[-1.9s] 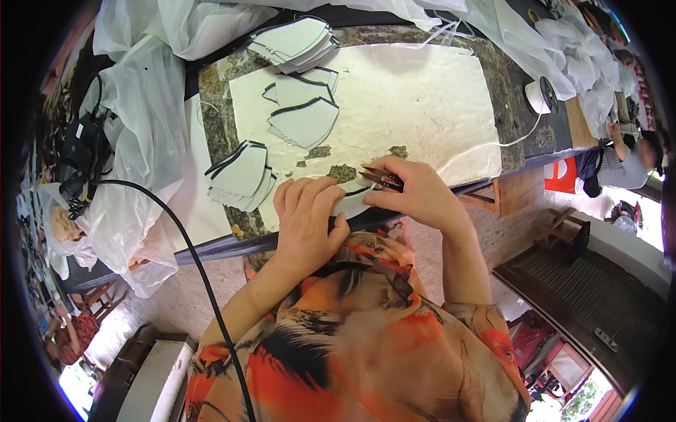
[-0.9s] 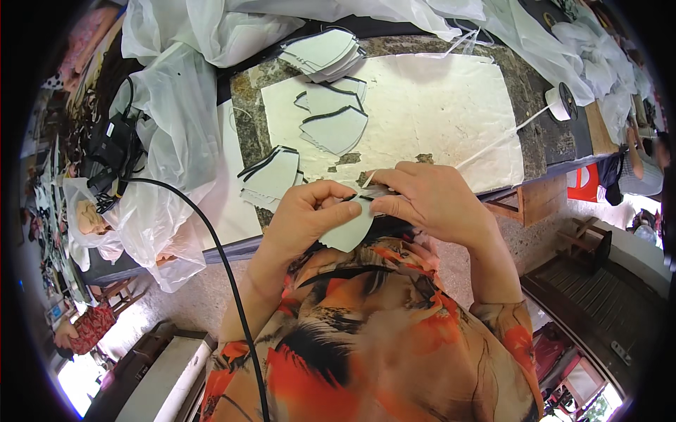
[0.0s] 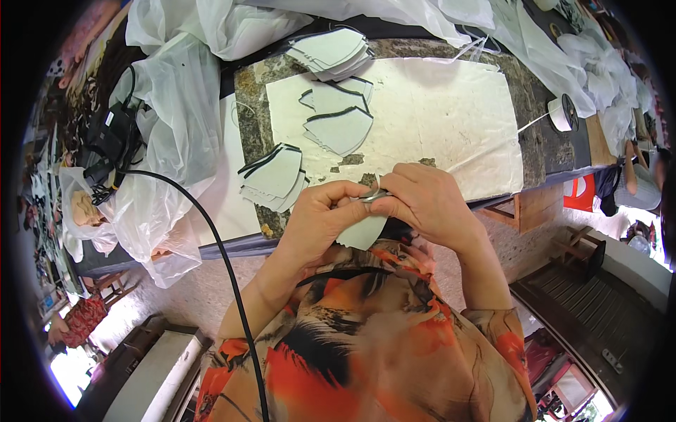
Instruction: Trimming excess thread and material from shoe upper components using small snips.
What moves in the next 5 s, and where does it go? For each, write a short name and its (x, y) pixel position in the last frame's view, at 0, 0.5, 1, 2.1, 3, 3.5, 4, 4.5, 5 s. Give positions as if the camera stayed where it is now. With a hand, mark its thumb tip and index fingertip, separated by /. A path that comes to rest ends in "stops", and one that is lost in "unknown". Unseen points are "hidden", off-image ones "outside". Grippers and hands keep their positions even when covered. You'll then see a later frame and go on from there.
small thread snips: (378, 194) (372, 182) (372, 190) (372, 129) (426, 160) (415, 182) (421, 175) (417, 217) (424, 205)
pale shoe piece with black edging: (360, 226) (340, 216) (352, 222) (285, 159) (269, 174) stops
pale shoe piece with black edging: (340, 130) (340, 130) (340, 130) (337, 134) (371, 189) (368, 213) (388, 196) (406, 188) (393, 189)
pale shoe piece with black edging: hidden hidden hidden hidden hidden (346, 237) (320, 130) (316, 149) (316, 149)
narrow white tape strand: (496, 143) (492, 139) (492, 141) (494, 136) (503, 137) (503, 145) (509, 147) (505, 153) (508, 165)
left hand: (370, 204)/(373, 197) (350, 197)/(352, 191) (362, 200)/(367, 193) (296, 170)/(284, 135) (364, 206)/(379, 167) (377, 171)/(375, 170) (340, 160)/(348, 141) (398, 194)/(402, 182) (382, 203)/(384, 194)
right hand: (374, 207)/(387, 192) (369, 191)/(373, 178) (367, 205)/(372, 184) (359, 139)/(370, 119) (397, 171)/(397, 167) (387, 191)/(391, 184) (412, 190)/(415, 189) (415, 216)/(406, 206) (401, 213)/(400, 207)

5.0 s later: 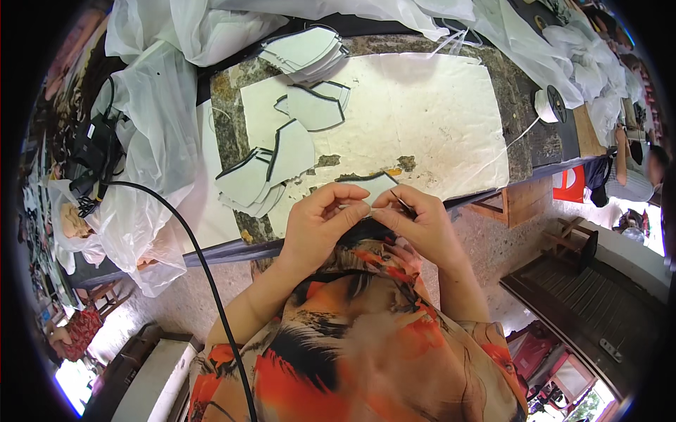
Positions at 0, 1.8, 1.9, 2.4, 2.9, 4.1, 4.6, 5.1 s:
small thread snips: (405, 205) (360, 187) (360, 187) (371, 184) (379, 185) (401, 181) (396, 181) (408, 181)
pale shoe piece with black edging: (370, 190) (346, 209) (346, 209) (354, 207) (358, 207) (365, 205) stops
left hand: (361, 204)/(362, 195) (344, 233)/(351, 210) (341, 232)/(350, 210) (351, 230)/(348, 202) (352, 220)/(349, 194) (343, 221)/(364, 191) (350, 222)/(374, 191) (349, 225)/(372, 200)
right hand: (381, 213)/(380, 207) (354, 193)/(360, 186) (355, 193)/(361, 186) (368, 188)/(377, 182) (376, 189)/(384, 186) (393, 185)/(404, 184) (395, 186)/(402, 179) (394, 187)/(403, 175)

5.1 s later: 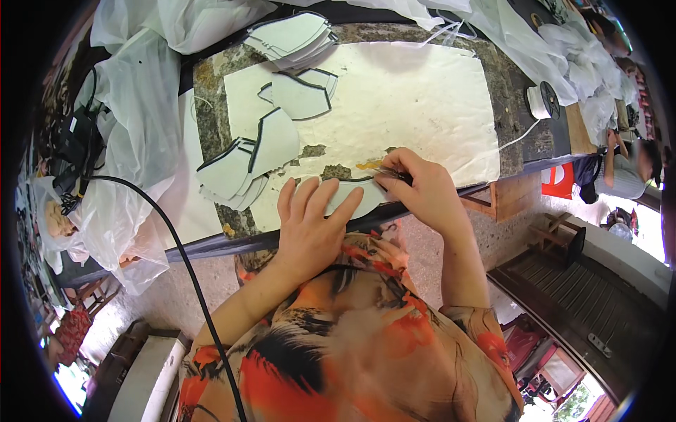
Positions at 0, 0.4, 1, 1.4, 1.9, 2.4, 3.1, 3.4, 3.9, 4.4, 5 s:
small thread snips: (395, 174) (390, 188) (382, 197) (367, 194) (346, 173) (347, 174) (372, 162) (376, 160) (370, 173) (359, 209) (368, 168)
pale shoe piece with black edging: (354, 197) (349, 200) (347, 205) (330, 219) (322, 209) (338, 209) (344, 211) (341, 211) (275, 158) (261, 158) (267, 157)
narrow white tape strand: (493, 151) (488, 151) (485, 148) (481, 140) (480, 129) (480, 129) (478, 129) (478, 127) (477, 130) (470, 135) (469, 136)
left hand: (335, 219)/(358, 193) (328, 226)/(348, 211) (338, 226)/(345, 171) (334, 197)/(329, 204) (323, 186)/(332, 182) (337, 185)/(346, 179) (342, 185)/(350, 181) (342, 187)/(350, 183) (275, 151)/(272, 131) (349, 167)/(357, 167) (288, 175)/(272, 144)
right hand: (381, 179)/(390, 168) (374, 196)/(383, 180) (368, 204)/(377, 191) (366, 205)/(360, 181) (357, 180)/(352, 167) (348, 188)/(348, 167) (360, 174)/(361, 166) (356, 168)/(361, 163) (363, 174)/(357, 163) (358, 209)/(342, 199) (346, 177)/(345, 177)

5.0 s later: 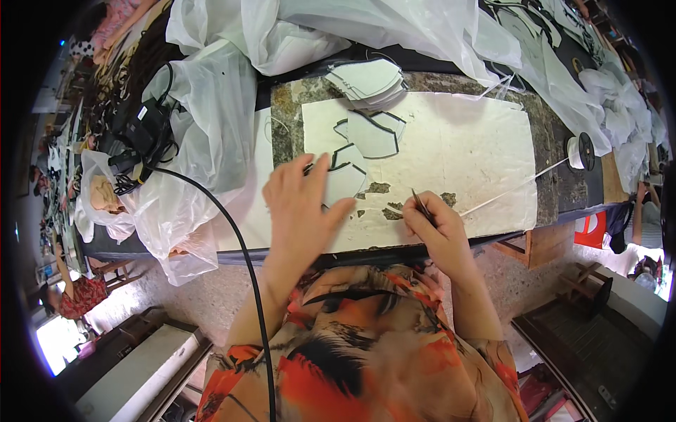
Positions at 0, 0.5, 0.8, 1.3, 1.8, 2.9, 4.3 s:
small thread snips: (425, 209) (403, 193) (400, 195) (390, 190) (417, 200) (398, 214) (411, 206)
pale shoe piece with black edging: (338, 186) (325, 203) (330, 205) (321, 210) hidden (305, 195) (305, 195)
pale shoe piece with black edging: (350, 156) (350, 156) (350, 156) (350, 156) (351, 178) (373, 221) (393, 229)
narrow white tape strand: (513, 188) (504, 190) (503, 190) (498, 185) (512, 191) (512, 198) (517, 198)
left hand: (352, 205)/(342, 175) (300, 199)/(290, 191) (328, 220)/(316, 200) (318, 221)/(310, 202) (347, 189)/(338, 163) (379, 260)/(388, 236) (381, 251)/(380, 219)
right hand: (405, 214)/(403, 214) (390, 197)/(388, 206) (386, 198)/(383, 207) (375, 192)/(367, 190) (400, 203)/(393, 208) (387, 218)/(392, 218) (401, 211)/(413, 206)

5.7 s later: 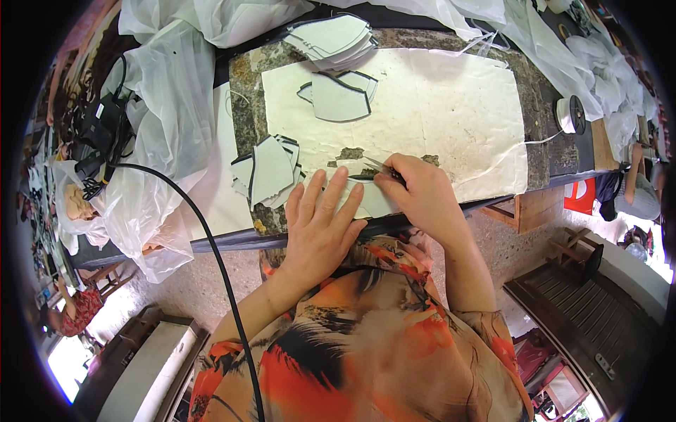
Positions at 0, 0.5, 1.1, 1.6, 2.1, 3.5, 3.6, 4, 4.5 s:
small thread snips: (389, 172) (397, 174) (380, 193) (381, 196) (385, 198) hidden hidden hidden (446, 183)
pale shoe piece with black edging: (370, 198) (371, 198) (370, 207) (372, 207) (374, 207) (381, 201) (382, 200) (386, 200) (389, 201)
narrow white tape strand: (505, 154) (506, 155) (504, 154) (504, 155) (506, 157) (511, 157) (512, 156) (516, 151) (521, 153)
left hand: (358, 222)/(360, 189) (358, 223)/(359, 188) (359, 223)/(357, 195) (357, 222)/(354, 197) (360, 221)/(355, 197) (358, 219)/(368, 189) (359, 218)/(370, 187) (357, 216)/(376, 187) (367, 217)/(383, 191)
right hand: (380, 178)/(391, 175) (382, 183)/(385, 172) (380, 194)/(371, 182) (387, 195)/(375, 183) (393, 193)/(378, 185) (414, 195)/(391, 179) (417, 192)/(393, 178) (425, 191)/(397, 182) (445, 181)/(422, 164)

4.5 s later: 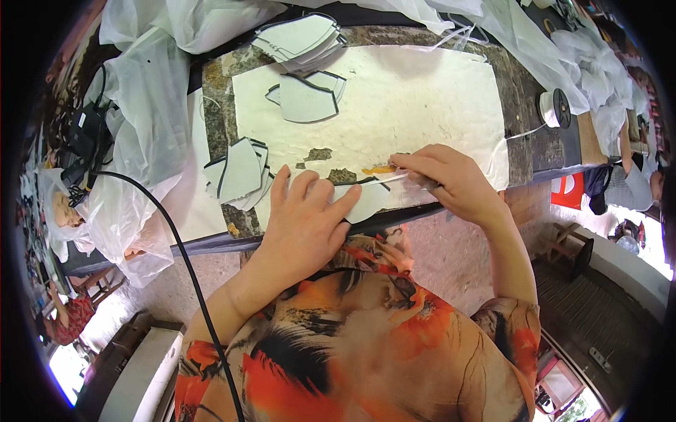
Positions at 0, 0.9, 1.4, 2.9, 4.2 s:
small thread snips: (420, 180) (387, 180) (387, 197) (394, 193) (355, 205)
pale shoe piece with black edging: (361, 200) (352, 207) (347, 210) (355, 212) (315, 225)
narrow white tape strand: (499, 148) (493, 151) (492, 156) (495, 154) (479, 133)
left hand: (339, 217)/(355, 191) (342, 218)/(333, 187) (341, 221)/(329, 204) (356, 213)/(347, 201) (310, 212)/(312, 205)
right hand: (419, 179)/(394, 162) (374, 193)/(385, 185) (370, 206)/(380, 198) (374, 200)/(377, 194) (366, 203)/(348, 185)

